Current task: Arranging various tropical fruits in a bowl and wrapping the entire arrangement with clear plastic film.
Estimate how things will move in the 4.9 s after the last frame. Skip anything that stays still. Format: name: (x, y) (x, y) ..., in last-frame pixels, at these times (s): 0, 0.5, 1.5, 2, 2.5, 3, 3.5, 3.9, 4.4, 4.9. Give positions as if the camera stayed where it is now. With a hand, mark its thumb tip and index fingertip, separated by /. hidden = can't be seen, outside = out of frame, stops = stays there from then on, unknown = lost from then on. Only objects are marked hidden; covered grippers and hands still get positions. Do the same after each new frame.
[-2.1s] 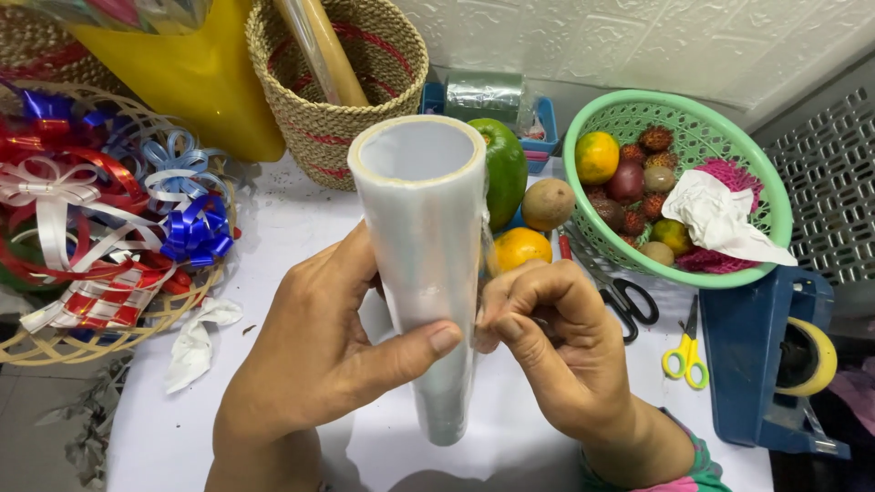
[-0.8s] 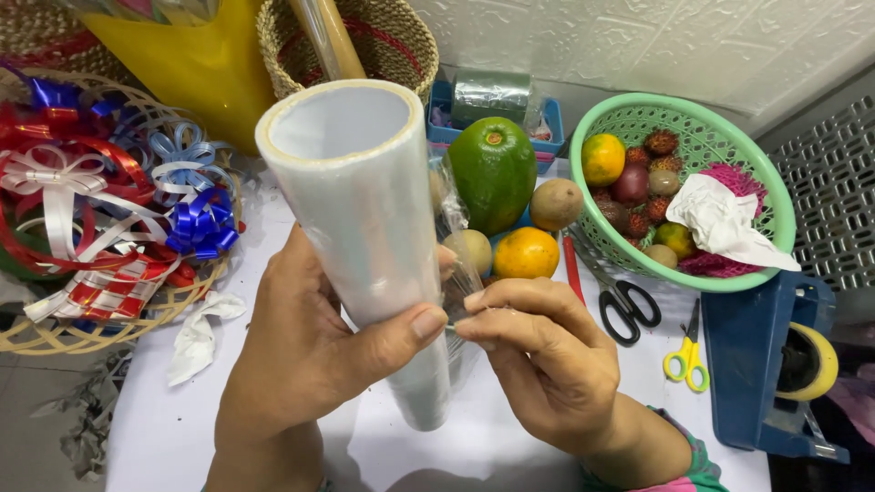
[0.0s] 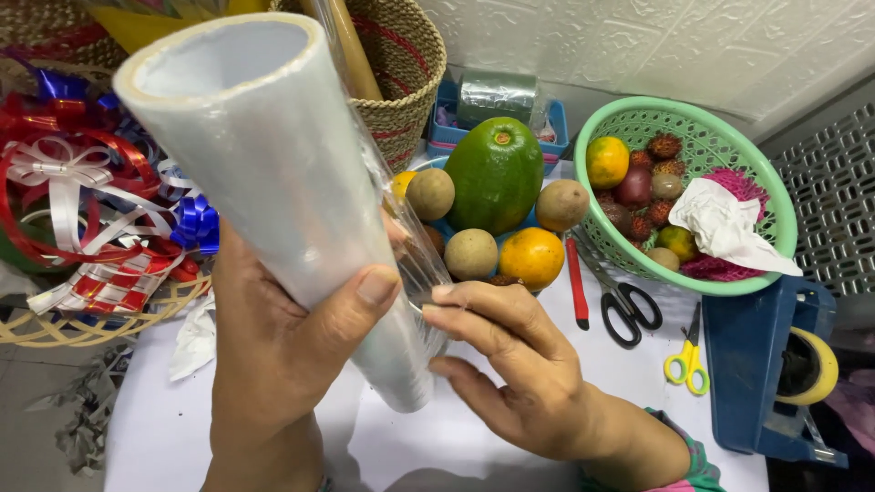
roll of clear plastic film: (308, 232) (221, 218) (183, 216) (168, 237) (160, 206) (380, 269) (433, 278) (429, 286) (417, 273) (417, 286)
left hand: (387, 271)/(329, 187) (321, 277)/(294, 195) (235, 253)/(227, 161) (154, 249)/(169, 160) (207, 213)/(132, 112) (434, 291)/(393, 223) (483, 312)/(440, 233) (460, 322)/(457, 224) (468, 338)/(437, 291) (423, 351)/(469, 289)
right hand: (435, 359)/(437, 311) (433, 350)/(412, 315) (417, 340)/(391, 318) (424, 349)/(407, 346) (438, 348)/(428, 348) (450, 370)/(462, 268) (487, 336)/(499, 334) (521, 330)/(517, 323) (543, 342)/(545, 333) (561, 332)/(573, 330)

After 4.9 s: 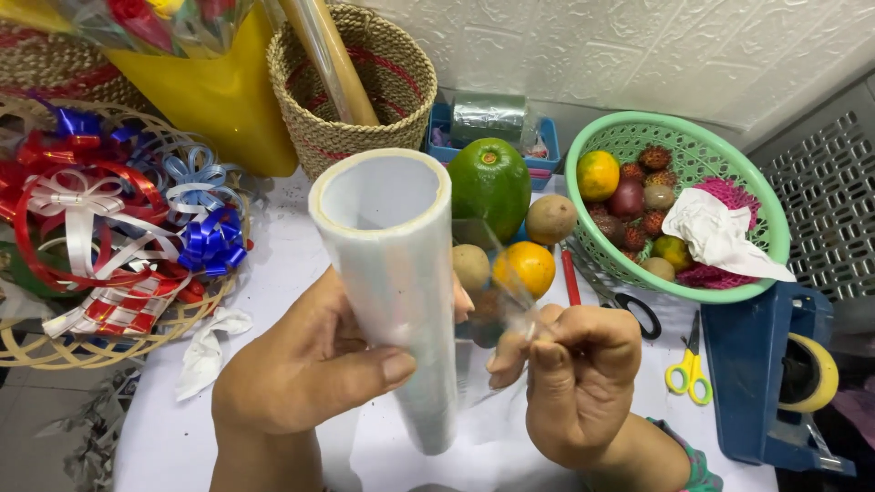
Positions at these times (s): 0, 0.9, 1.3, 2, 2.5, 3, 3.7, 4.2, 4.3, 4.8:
roll of clear plastic film: (403, 301) (399, 306) (362, 325) (321, 368) (341, 370) (316, 365) (351, 374) (363, 379) (353, 380) (349, 374)
left hand: (406, 361)/(453, 302) (408, 348)/(439, 237) (373, 366)/(446, 325) (253, 367)/(371, 336) (295, 384)/(368, 290) (247, 362)/(350, 314) (303, 388)/(358, 307) (315, 354)/(357, 319) (315, 364)/(352, 317) (317, 374)/(349, 318)
right hand: (544, 341)/(555, 339) (602, 311)/(635, 318) (566, 340)/(537, 336) (584, 326)/(554, 288) (566, 253)/(531, 212) (546, 230)/(502, 197) (554, 287)/(478, 253) (562, 293)/(479, 261) (562, 295)/(478, 265) (550, 266)/(484, 241)

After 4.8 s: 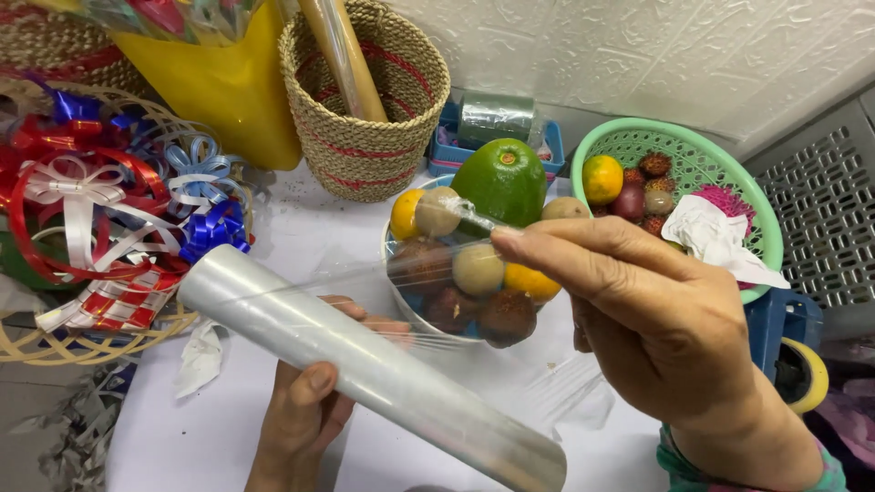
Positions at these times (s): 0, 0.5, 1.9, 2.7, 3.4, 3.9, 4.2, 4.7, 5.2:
roll of clear plastic film: (369, 369) (360, 377) (436, 393) (410, 380) (398, 368) (388, 355) (375, 353) (368, 363) (400, 355)
left hand: (331, 369)/(359, 313) (318, 376)/(353, 310) (351, 371)/(341, 325) (370, 363)/(390, 356) (334, 339)/(358, 339) (317, 309)/(355, 307) (337, 325)/(365, 327) (345, 366)/(376, 346) (346, 367)/(341, 300)
right hand: (583, 264)/(517, 238) (580, 264)/(513, 236) (472, 389)/(427, 379) (463, 428)/(447, 372) (532, 385)/(517, 375) (536, 371)/(515, 366) (485, 424)/(486, 354) (407, 350)/(396, 349) (430, 348)/(418, 344)

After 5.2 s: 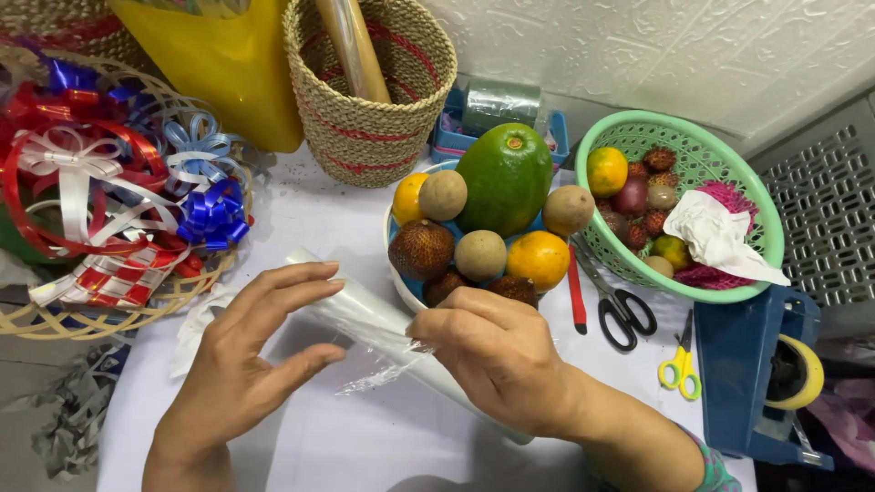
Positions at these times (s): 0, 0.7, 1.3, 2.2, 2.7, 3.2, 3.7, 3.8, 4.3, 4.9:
roll of clear plastic film: (399, 342) (399, 337) (368, 367) (268, 313) (169, 282) (192, 261) (206, 232) (204, 232) (178, 223) (242, 186)
left hand: (342, 354)/(339, 286) (251, 315)/(263, 299) (351, 365)/(355, 326) (277, 396)/(336, 326) (133, 367)/(243, 291) (113, 290)/(244, 220) (174, 248)/(235, 210) (165, 256)/(249, 205) (75, 246)/(215, 176) (180, 184)/(282, 131)
right hand: (430, 335)/(417, 331) (421, 329)/(403, 330) (423, 335)/(407, 335) (462, 226)/(465, 247) (410, 314)/(396, 274) (425, 298)/(428, 314) (461, 328)/(459, 327) (467, 317)/(465, 317) (509, 407)/(388, 311) (428, 323)/(431, 323)

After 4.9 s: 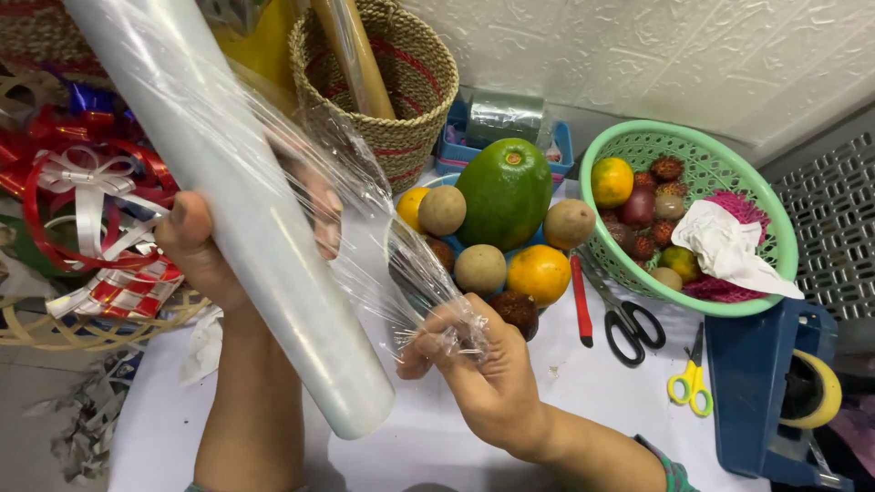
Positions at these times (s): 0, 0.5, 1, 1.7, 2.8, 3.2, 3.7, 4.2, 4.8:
roll of clear plastic film: (246, 205) (264, 179) (272, 184) (205, 199) (302, 260) (348, 239) (307, 219) (292, 209) (298, 210)
left hand: (186, 206)/(286, 151) (262, 194)/(264, 141) (255, 197)/(288, 127) (236, 238)/(267, 163) (315, 373)/(381, 270) (376, 272)/(372, 194) (337, 271)/(334, 201) (329, 266)/(354, 216) (332, 265)/(356, 192)
right hand: (428, 338)/(432, 338) (482, 347)/(472, 341) (559, 341)/(528, 270) (511, 430)/(468, 356) (566, 268)/(549, 269) (700, 206)/(692, 215) (703, 326)/(553, 254) (581, 428)/(528, 322) (643, 267)/(639, 265)

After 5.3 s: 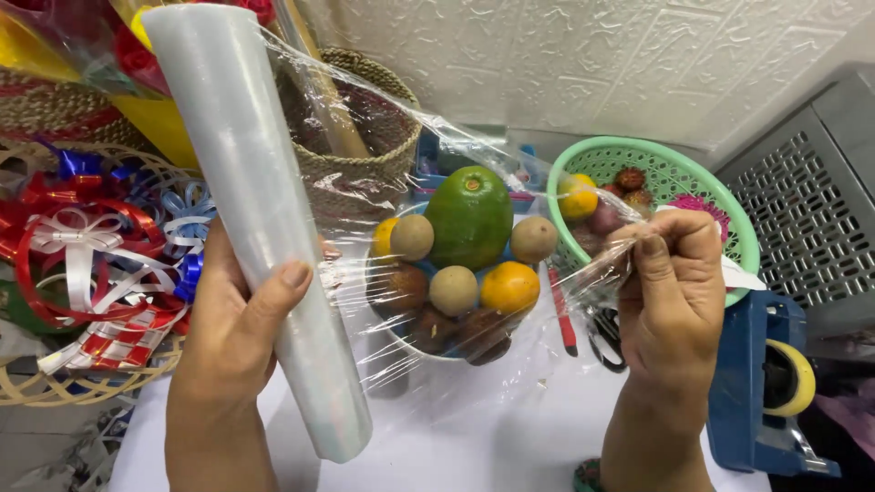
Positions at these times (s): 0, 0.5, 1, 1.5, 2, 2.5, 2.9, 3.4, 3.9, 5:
roll of clear plastic film: (273, 239) (280, 232) (303, 229) (400, 235) (506, 258) (479, 233) (458, 230) (428, 233) (419, 240) (368, 313)
left hand: (298, 266)/(279, 201) (291, 282)/(289, 212) (312, 236)/(319, 141) (442, 245)/(415, 149) (549, 306)/(543, 194) (522, 279)/(508, 169) (495, 260)/(475, 149) (445, 245)/(450, 184) (448, 268)/(457, 239) (442, 379)/(410, 280)
right hand: (649, 236)/(652, 232) (643, 206)/(645, 214) (660, 238)/(657, 243) (647, 298)/(648, 310) (617, 195)/(599, 180) (561, 185)/(522, 168) (590, 164)/(552, 176) (590, 184)/(586, 185) (617, 233)/(617, 227) (758, 70)/(747, 65)

